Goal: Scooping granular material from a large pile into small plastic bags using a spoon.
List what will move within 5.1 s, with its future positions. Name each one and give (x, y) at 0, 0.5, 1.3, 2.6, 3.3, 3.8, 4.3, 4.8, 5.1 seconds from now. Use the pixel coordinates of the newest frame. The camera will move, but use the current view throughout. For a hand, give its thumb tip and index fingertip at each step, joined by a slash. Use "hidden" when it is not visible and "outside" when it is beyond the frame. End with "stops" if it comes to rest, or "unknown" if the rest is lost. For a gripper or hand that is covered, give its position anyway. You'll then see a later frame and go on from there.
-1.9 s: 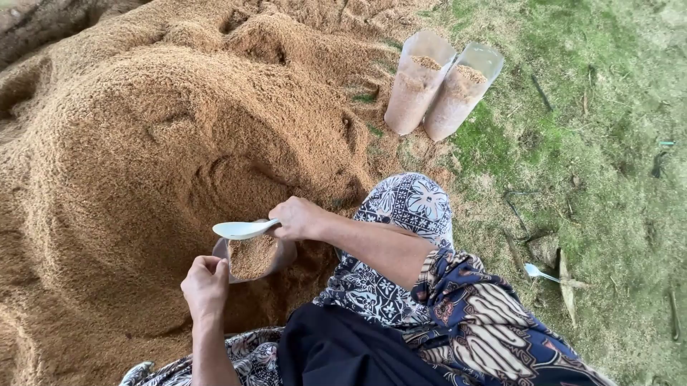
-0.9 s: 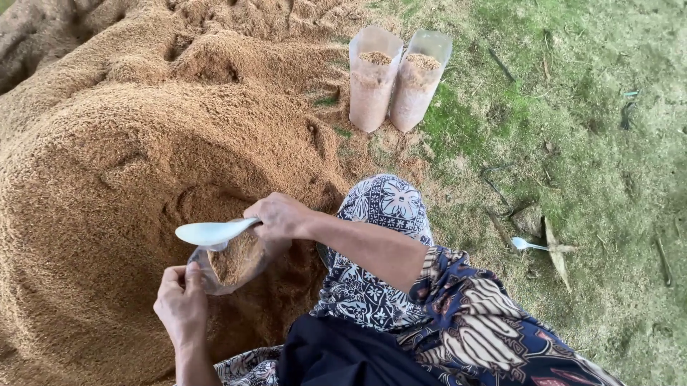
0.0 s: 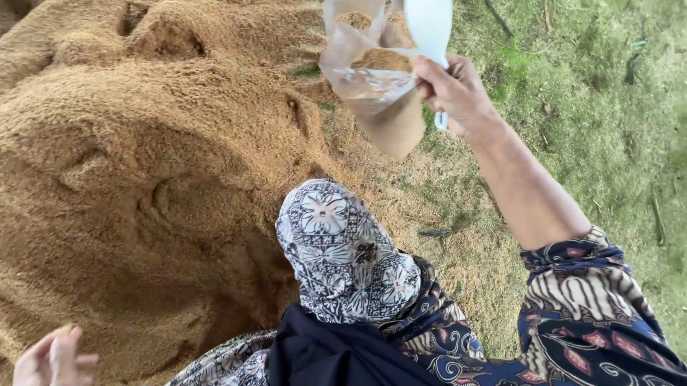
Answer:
white plastic rice spoon: (433, 45) (535, 22) (504, 55) (172, 75) (236, 146) (236, 138) (233, 117) (145, 170) (92, 173)
clear plastic bag full of sawdust: (378, 91) (471, 67) (460, 67) hidden hidden hidden hidden (475, 44) (475, 44)
clear plastic bag: hidden hidden hidden hidden outside outside outside outside (103, 315)
left hand: (70, 340)/(67, 334) (70, 338)/(67, 335) (97, 345)/(90, 342) (145, 349)/(131, 329) outside outside outside outside (68, 315)/(81, 310)
right hand: (415, 67)/(416, 82) (522, 15)/(513, 26) (491, 60)/(478, 65) (194, 97)/(190, 93) (253, 148)/(236, 140) (251, 138)/(235, 133) (249, 121)/(233, 115) (174, 195)/(159, 192) (110, 206)/(99, 189)

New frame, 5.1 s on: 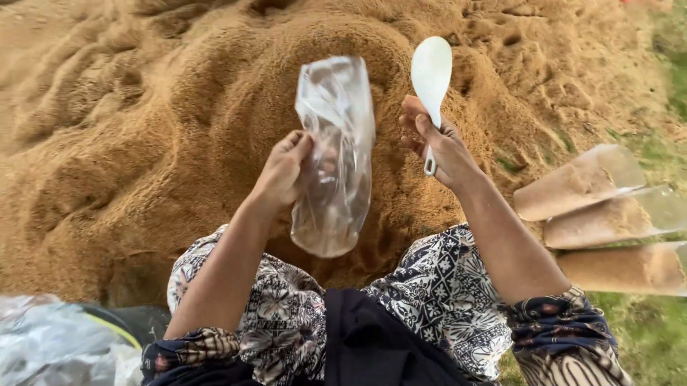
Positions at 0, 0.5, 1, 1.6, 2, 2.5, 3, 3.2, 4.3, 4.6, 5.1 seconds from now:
white plastic rice spoon: (432, 94) (366, 119) (377, 124) (453, 100) (463, 99) (479, 107) (478, 104) (474, 103) (451, 113) (458, 114) (479, 106)
clear plastic bag: (333, 155) (343, 186) (336, 171) (380, 174) (386, 160) (382, 159) (383, 155) (383, 153) (373, 158) (383, 163) (383, 161)
left hand: (306, 134)/(313, 139) (338, 180)/(344, 184) (327, 165)/(332, 171) (315, 200)/(322, 187) (303, 205)/(314, 198) (294, 181)/(304, 176) (295, 149)/(305, 144) (312, 174)/(315, 150) (299, 191)/(306, 189) (308, 172)/(311, 179) (304, 190)/(296, 123)
right hand: (419, 116)/(410, 101) (377, 136)/(370, 125) (385, 136)/(381, 118) (443, 122)/(441, 118) (461, 122)/(457, 121) (467, 129)/(471, 98) (464, 126)/(474, 95) (462, 125)/(471, 94) (445, 135)/(443, 108) (453, 135)/(453, 107) (465, 119)/(478, 97)

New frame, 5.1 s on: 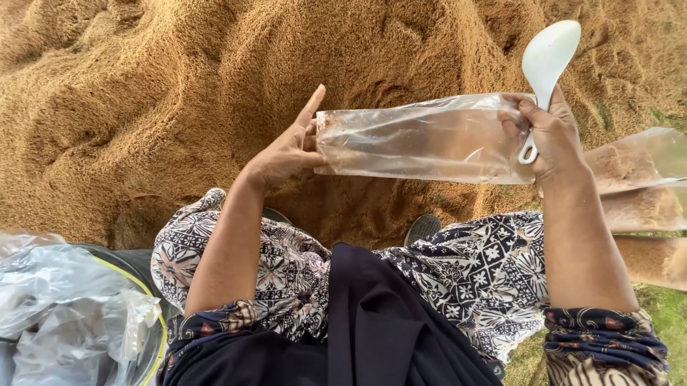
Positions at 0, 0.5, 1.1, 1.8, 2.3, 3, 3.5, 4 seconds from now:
white plastic rice spoon: (544, 80) (533, 78) (477, 20) (431, 25) (431, 34) stops
clear plastic bag: (424, 139) (422, 131) (397, 124) (407, 160) (414, 142) (430, 190) (419, 208) (418, 187)
left hand: (329, 165)/(325, 84) (325, 138)/(336, 109) (302, 152)/(309, 151) (306, 154)/(320, 153) (313, 141)/(324, 143) (330, 121)/(344, 109) (332, 118)/(346, 106) (317, 97)/(329, 96)
right hand: (527, 97)/(544, 70) (517, 93)/(531, 73) (489, 28)/(477, 1) (451, 10)/outside (543, 140)/(524, 138) (415, 145)/(361, 148) (377, 148)/(342, 144) (360, 145)/(352, 137)

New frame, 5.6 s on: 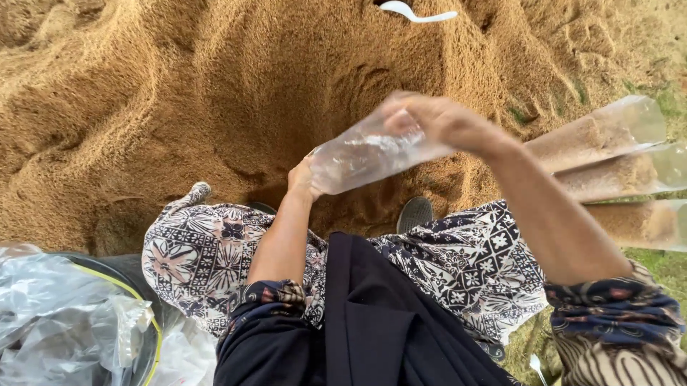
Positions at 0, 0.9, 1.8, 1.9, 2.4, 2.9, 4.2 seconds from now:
white plastic rice spoon: (413, 16) (413, 16) outside (424, 19) (394, 156) (379, 92) (381, 115)
clear plastic bag: (376, 150) (371, 125) (361, 126) (364, 128) (362, 133) (358, 129) (363, 145)
left hand: (319, 154)/(315, 157) (354, 134)/(352, 130) (353, 155)/(352, 116) (350, 154)/(352, 118) (339, 151)/(350, 124) (355, 152)/(349, 122) (354, 162)/(338, 119)
right hand: (390, 114)/(374, 114) (365, 151)/(356, 156) (437, 12)/(430, 12) (438, 40)/(432, 42) (403, 162)/(404, 166) (386, 103)/(383, 104) (401, 115)/(402, 115)

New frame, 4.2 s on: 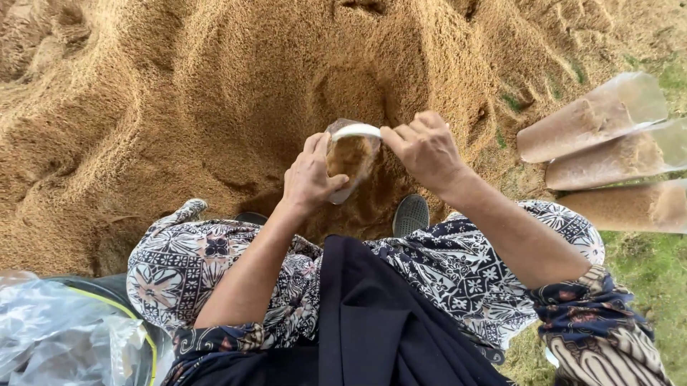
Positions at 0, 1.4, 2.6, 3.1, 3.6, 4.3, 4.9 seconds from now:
white plastic rice spoon: (369, 132) (395, 92) (385, 98) (380, 151) (369, 103) (378, 130) (404, 148)
clear plastic bag: (352, 163) (353, 150) (338, 157) (347, 147) (350, 151) (350, 175) (348, 162)
left hand: (343, 181)/(325, 137) (339, 178)/(327, 130) (331, 177)/(315, 130) (332, 173)/(322, 126) (334, 174)/(324, 128) (338, 174)/(324, 129) (324, 181)/(329, 147)
right hand: (389, 132)/(391, 131) (406, 105)/(405, 99) (403, 108)/(409, 106) (388, 158)/(388, 157) (379, 117)/(379, 113) (392, 137)/(394, 126) (412, 153)/(414, 149)

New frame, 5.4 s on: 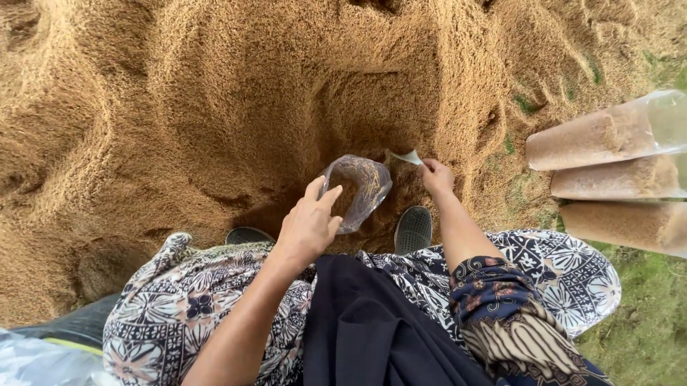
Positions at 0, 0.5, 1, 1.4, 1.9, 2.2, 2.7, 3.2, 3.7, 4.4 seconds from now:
white plastic rice spoon: (408, 158) (399, 119) (401, 123) (390, 163) (393, 130) (420, 164) (385, 139) (397, 117) (410, 152) (402, 105)
left hand: (337, 220)/(337, 189) (337, 212)/(334, 180) (333, 202)/(328, 167) (334, 200)/(322, 157) (327, 204)/(323, 160) (333, 208)/(336, 180) (337, 202)/(339, 177) (336, 196)/(335, 177) (337, 185)/(319, 179) (328, 194)/(333, 194)
right hand: (415, 166)/(417, 162) (403, 128)/(406, 123) (418, 136)/(419, 128) (408, 169)/(407, 160) (427, 127)/(425, 130) (434, 168)/(432, 163) (392, 146)/(392, 142) (411, 128)/(410, 123) (432, 158)/(428, 156) (437, 116)/(428, 112)

